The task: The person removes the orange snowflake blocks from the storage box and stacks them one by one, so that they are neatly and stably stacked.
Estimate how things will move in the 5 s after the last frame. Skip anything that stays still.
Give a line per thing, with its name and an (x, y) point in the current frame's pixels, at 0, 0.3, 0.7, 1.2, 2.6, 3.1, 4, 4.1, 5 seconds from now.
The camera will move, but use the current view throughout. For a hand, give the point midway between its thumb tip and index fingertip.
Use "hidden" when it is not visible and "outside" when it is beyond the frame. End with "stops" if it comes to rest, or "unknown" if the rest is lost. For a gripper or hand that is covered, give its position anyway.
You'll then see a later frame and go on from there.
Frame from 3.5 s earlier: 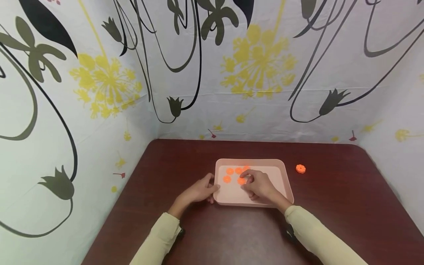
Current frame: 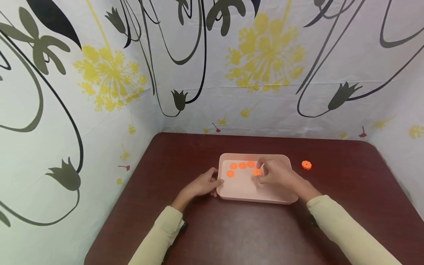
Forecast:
orange snowflake block: (256, 172) (283, 164) (304, 161) stops
right hand: (262, 174) (288, 166) (310, 163) (313, 165) (261, 162) (255, 167) (254, 166) (254, 166) (261, 160)

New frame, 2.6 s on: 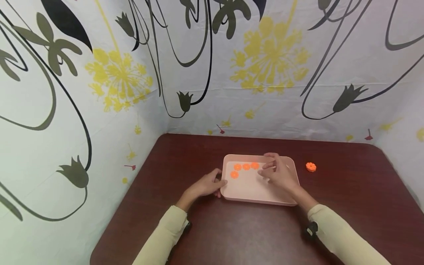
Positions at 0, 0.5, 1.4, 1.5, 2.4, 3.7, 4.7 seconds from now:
orange snowflake block: (254, 166) (254, 166) (255, 167) (255, 167) (261, 160) (310, 164) hidden
right hand: (266, 163) (259, 168) (258, 167) (258, 167) (265, 161) (314, 165) (303, 153)

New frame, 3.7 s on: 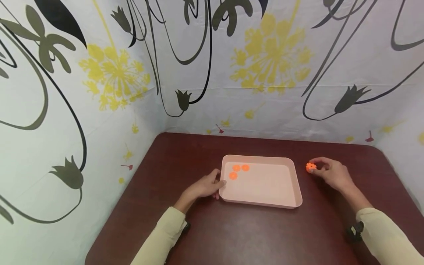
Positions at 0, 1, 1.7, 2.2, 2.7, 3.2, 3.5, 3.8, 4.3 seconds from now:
orange snowflake block: (245, 168) (245, 168) (245, 168) (245, 168) (245, 168) (245, 168) (246, 167) (249, 166) (269, 160)
right hand: (314, 167) (304, 154) (269, 163) (254, 168) (250, 168) (249, 168) (249, 168) (252, 166) (273, 160)

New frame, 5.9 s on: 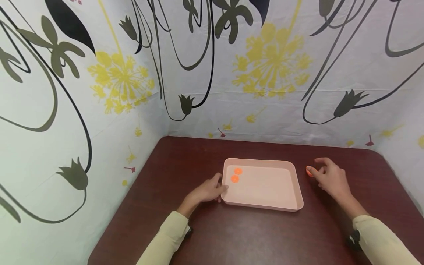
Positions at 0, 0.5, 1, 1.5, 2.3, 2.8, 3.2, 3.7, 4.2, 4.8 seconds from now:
orange snowflake block: (235, 179) (235, 179) (235, 179) (235, 179) (234, 179) (236, 179) (248, 177) (287, 173) (310, 167) (312, 167)
right hand: (314, 164) (279, 164) (248, 174) (241, 180) (238, 179) (240, 181) (252, 179) (291, 174) (314, 170) (316, 170)

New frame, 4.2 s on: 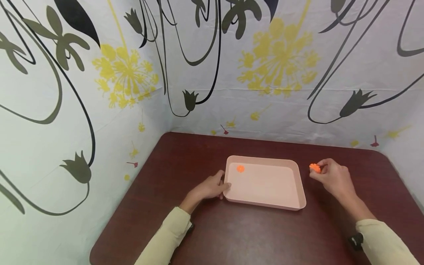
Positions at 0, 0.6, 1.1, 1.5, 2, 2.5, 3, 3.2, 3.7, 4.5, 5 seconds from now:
right hand: (318, 170) (320, 170) (320, 171) (306, 161) (271, 160) (251, 164) (246, 168) stops

